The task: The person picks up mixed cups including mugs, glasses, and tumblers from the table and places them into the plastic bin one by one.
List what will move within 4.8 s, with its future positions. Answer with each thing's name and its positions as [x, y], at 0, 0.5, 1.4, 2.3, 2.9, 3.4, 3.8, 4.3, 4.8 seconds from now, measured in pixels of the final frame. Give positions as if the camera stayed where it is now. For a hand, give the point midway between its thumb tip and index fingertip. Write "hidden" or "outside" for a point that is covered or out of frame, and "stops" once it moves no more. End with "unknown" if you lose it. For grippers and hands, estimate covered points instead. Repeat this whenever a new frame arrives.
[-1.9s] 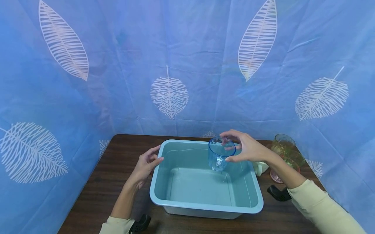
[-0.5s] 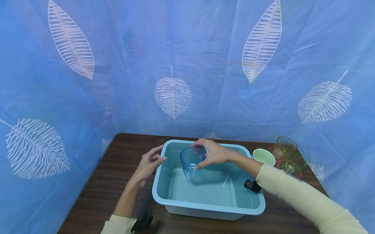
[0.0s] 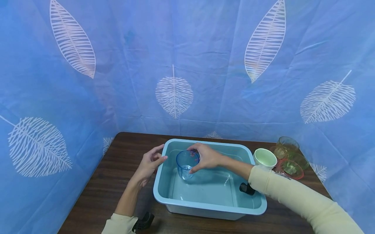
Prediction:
clear blue cup: [187, 165] [183, 167] [179, 169] stops
right hand: [192, 161] [188, 165] [184, 167] [188, 162] [196, 166] [206, 160] [214, 154] [225, 150] [236, 145]

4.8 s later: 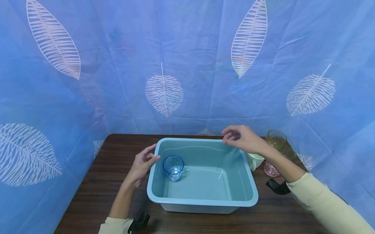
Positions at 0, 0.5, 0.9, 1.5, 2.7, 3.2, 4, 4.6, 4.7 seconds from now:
pale green ceramic mug: [254, 160] [254, 160] [254, 160] [254, 160] [254, 160] [253, 152] [247, 156] stops
right hand: [227, 139] [236, 138] [246, 137] [261, 142] [263, 162] [258, 163] [265, 166] stops

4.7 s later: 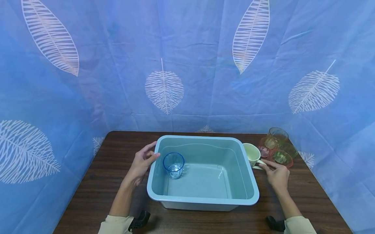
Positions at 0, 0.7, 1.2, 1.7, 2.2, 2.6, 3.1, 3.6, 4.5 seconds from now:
pale green ceramic mug: [251, 155] [251, 152] [255, 146] [262, 139] [266, 133] [261, 135] [250, 139] [236, 146] [212, 153]
right hand: [265, 162] [269, 159] [275, 152] [283, 144] [289, 139] [287, 139] [276, 142] [260, 146] [236, 148]

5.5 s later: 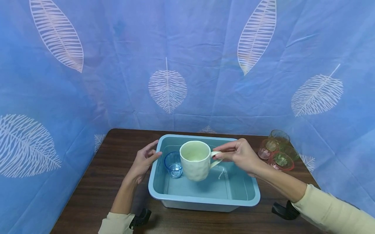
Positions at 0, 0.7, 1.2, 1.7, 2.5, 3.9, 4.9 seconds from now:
pale green ceramic mug: [195, 161] [189, 166] [182, 172] [178, 175] [176, 173] [175, 180] [184, 186]
right hand: [220, 153] [211, 159] [205, 164] [200, 167] [197, 165] [193, 173] [201, 178]

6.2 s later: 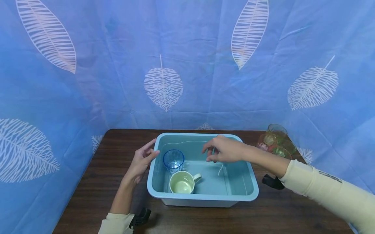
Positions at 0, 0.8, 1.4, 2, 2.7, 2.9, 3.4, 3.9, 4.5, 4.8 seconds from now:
right hand: [208, 158] [225, 152] [229, 150] [234, 146] [245, 142] [248, 141] [256, 140] [262, 142] [266, 145] [268, 145]

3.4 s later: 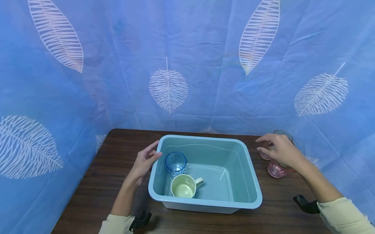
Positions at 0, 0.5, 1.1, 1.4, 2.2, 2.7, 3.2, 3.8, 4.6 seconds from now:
right hand: [261, 146] [267, 148] [271, 151] [273, 152] [281, 156] [285, 158] [287, 160] stops

